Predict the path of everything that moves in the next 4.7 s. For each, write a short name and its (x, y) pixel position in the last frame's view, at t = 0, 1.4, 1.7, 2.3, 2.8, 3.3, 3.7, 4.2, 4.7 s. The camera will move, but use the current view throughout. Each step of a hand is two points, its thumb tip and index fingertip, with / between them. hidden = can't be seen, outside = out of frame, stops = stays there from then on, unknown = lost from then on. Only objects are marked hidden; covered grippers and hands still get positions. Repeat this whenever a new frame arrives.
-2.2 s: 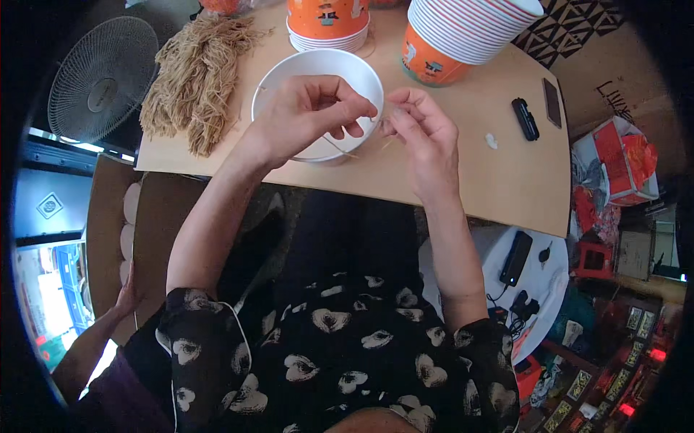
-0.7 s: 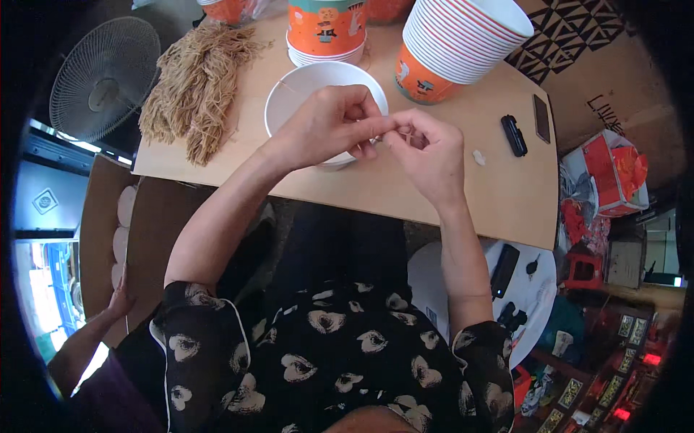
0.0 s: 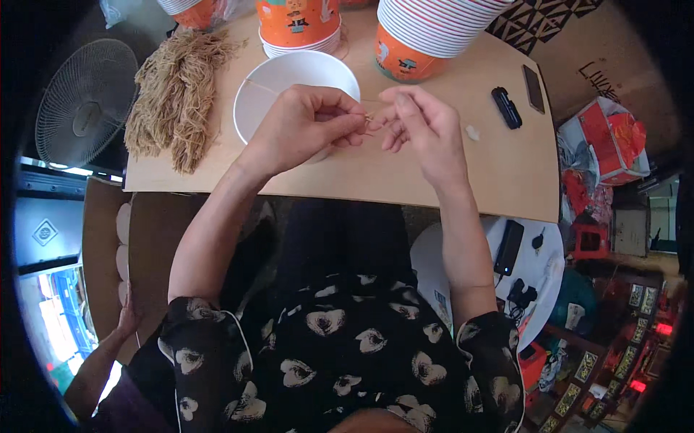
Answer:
paper bowl with white inside: (296, 104) (296, 97) (298, 104) (303, 109) (295, 117) (311, 116) (308, 117) (303, 106) (291, 101)
piece of tan twine: (369, 119) (364, 123) (357, 124) (344, 138) (349, 115) (367, 130) (374, 123) (361, 147) (343, 148)
left hand: (360, 120)/(360, 123) (354, 128)/(357, 126) (331, 171)/(324, 118) (320, 155)/(319, 147) (354, 92)/(336, 105) (338, 101)/(324, 80) (368, 145)/(360, 138) (340, 154)/(348, 145) (329, 150)/(334, 144)
right hand: (392, 101)/(384, 103) (379, 115)/(379, 125) (377, 118)/(375, 117) (372, 119)/(374, 120) (376, 123)/(373, 131) (388, 116)/(380, 120) (386, 120)/(381, 119) (373, 149)/(374, 152) (361, 155)/(360, 148)

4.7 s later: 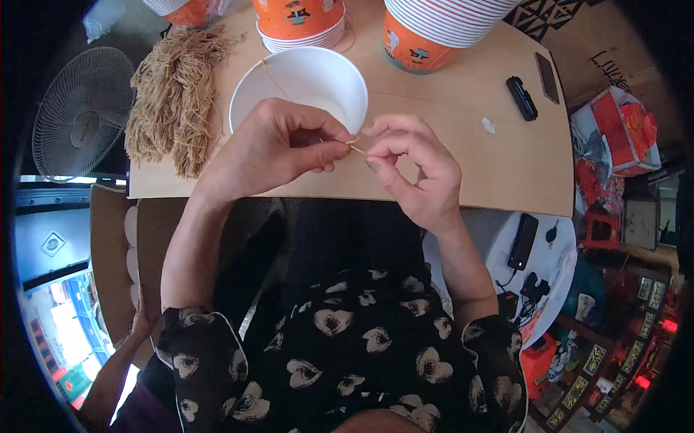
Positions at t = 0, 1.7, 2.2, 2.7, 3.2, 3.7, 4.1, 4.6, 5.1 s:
paper bowl with white inside: (298, 101) (299, 109) (299, 107) (292, 106) (297, 123) stops
piece of tan twine: (358, 149) (347, 149) (350, 140) (348, 134) (346, 132) (343, 138) (346, 147) stops
left hand: (343, 153)/(348, 145) (335, 156)/(339, 139) (333, 142)/(333, 135) (339, 139)/(336, 140) (338, 137)/(335, 134) (335, 143)/(334, 138) (339, 147)/(341, 144) (344, 158)/(347, 147) (341, 157)/(342, 150)
right hand: (377, 158)/(377, 151) (352, 140)/(347, 147) (362, 138)/(363, 128) (352, 146)/(359, 137) (351, 147)/(353, 137) (348, 148)/(351, 135) (351, 147)/(354, 138) (359, 145)/(359, 143) (360, 151)/(357, 139)

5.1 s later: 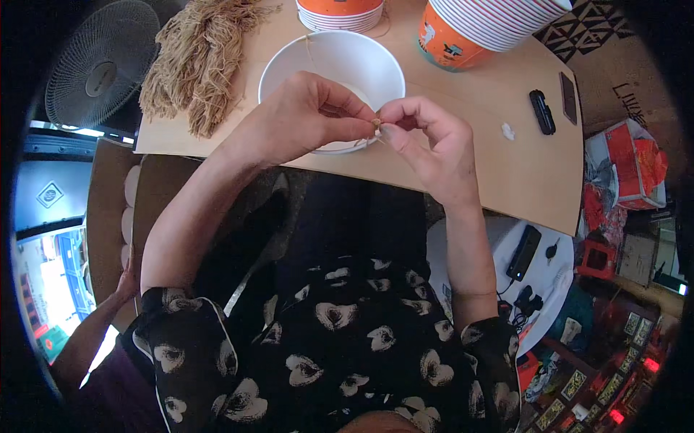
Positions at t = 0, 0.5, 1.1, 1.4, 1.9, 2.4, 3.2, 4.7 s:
right hand: (387, 128)/(385, 117) (385, 131)/(383, 124) (382, 134)/(389, 126) (383, 136)/(389, 130) (386, 134)/(389, 132) (399, 125)/(394, 126) (390, 128)/(384, 127) (390, 135)/(386, 121)

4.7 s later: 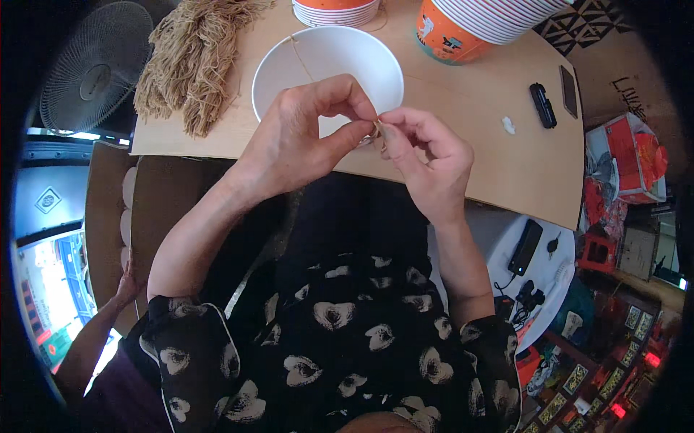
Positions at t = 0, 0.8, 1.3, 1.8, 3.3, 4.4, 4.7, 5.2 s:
left hand: (367, 129)/(365, 121) (373, 131)/(370, 124) (374, 133)/(371, 126) (374, 138)/(374, 129) (374, 133)/(371, 111) (350, 125)/(354, 105) (361, 128)/(368, 115) (350, 121)/(352, 102)
right hand: (390, 130)/(385, 116) (399, 124)/(393, 121) (396, 126)/(390, 127) (405, 118)/(393, 120) (401, 123)/(400, 109) (505, 123)/(515, 115) (520, 138)/(521, 132) (430, 140)/(432, 121)

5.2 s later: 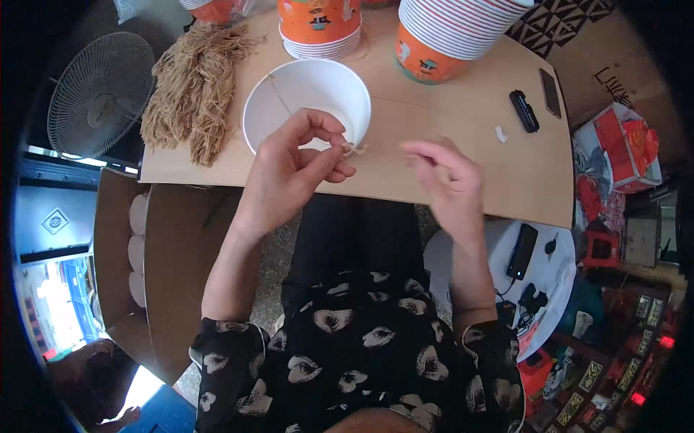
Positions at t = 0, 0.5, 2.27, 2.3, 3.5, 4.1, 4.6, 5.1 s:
left hand: (336, 150)/(337, 133) (342, 160)/(341, 144) (341, 145)/(345, 146) (341, 145)/(344, 145) (344, 150)/(347, 153) (338, 157)/(345, 152) (338, 167)/(342, 160) (334, 161)/(337, 163)
right hand: (411, 160)/(412, 142) (362, 164)/(370, 158) (350, 168)/(355, 141) (350, 167)/(354, 141) (360, 137)/(363, 130) (359, 143)/(362, 135) (365, 142)/(367, 135) (358, 149)/(360, 143)

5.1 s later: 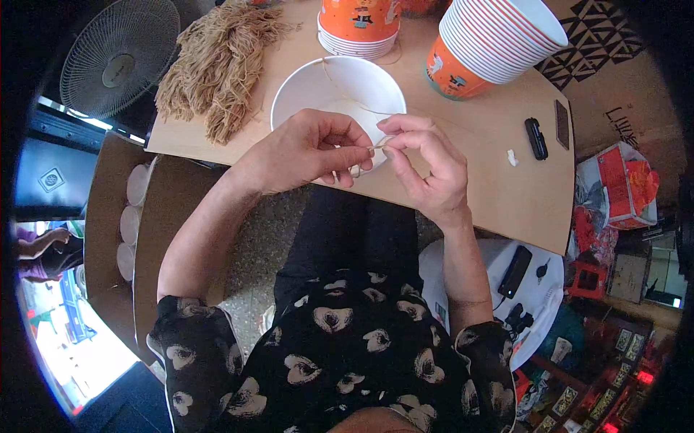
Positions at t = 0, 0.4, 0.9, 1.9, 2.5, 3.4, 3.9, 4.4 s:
paper bowl with white inside: (338, 107) (331, 107) (331, 102) (307, 113) (307, 113) (328, 111) (325, 109) (322, 112)
piece of tan twine: (378, 146) (372, 150) (373, 139) (380, 140) (381, 132) (364, 144) (357, 141) (356, 143)
left hand: (366, 157)/(367, 159) (362, 152)/(360, 155) (355, 153)/(356, 146) (362, 153)/(364, 148) (359, 150)/(361, 146) (352, 158)/(359, 149) (348, 155)/(351, 137) (342, 149)/(343, 142)
right hand: (390, 149)/(394, 144) (387, 156)/(391, 150) (386, 139)/(383, 135) (395, 141)/(403, 142) (401, 128)/(402, 133) (376, 140)/(368, 144) (364, 143)/(360, 151) (369, 137)/(363, 148)

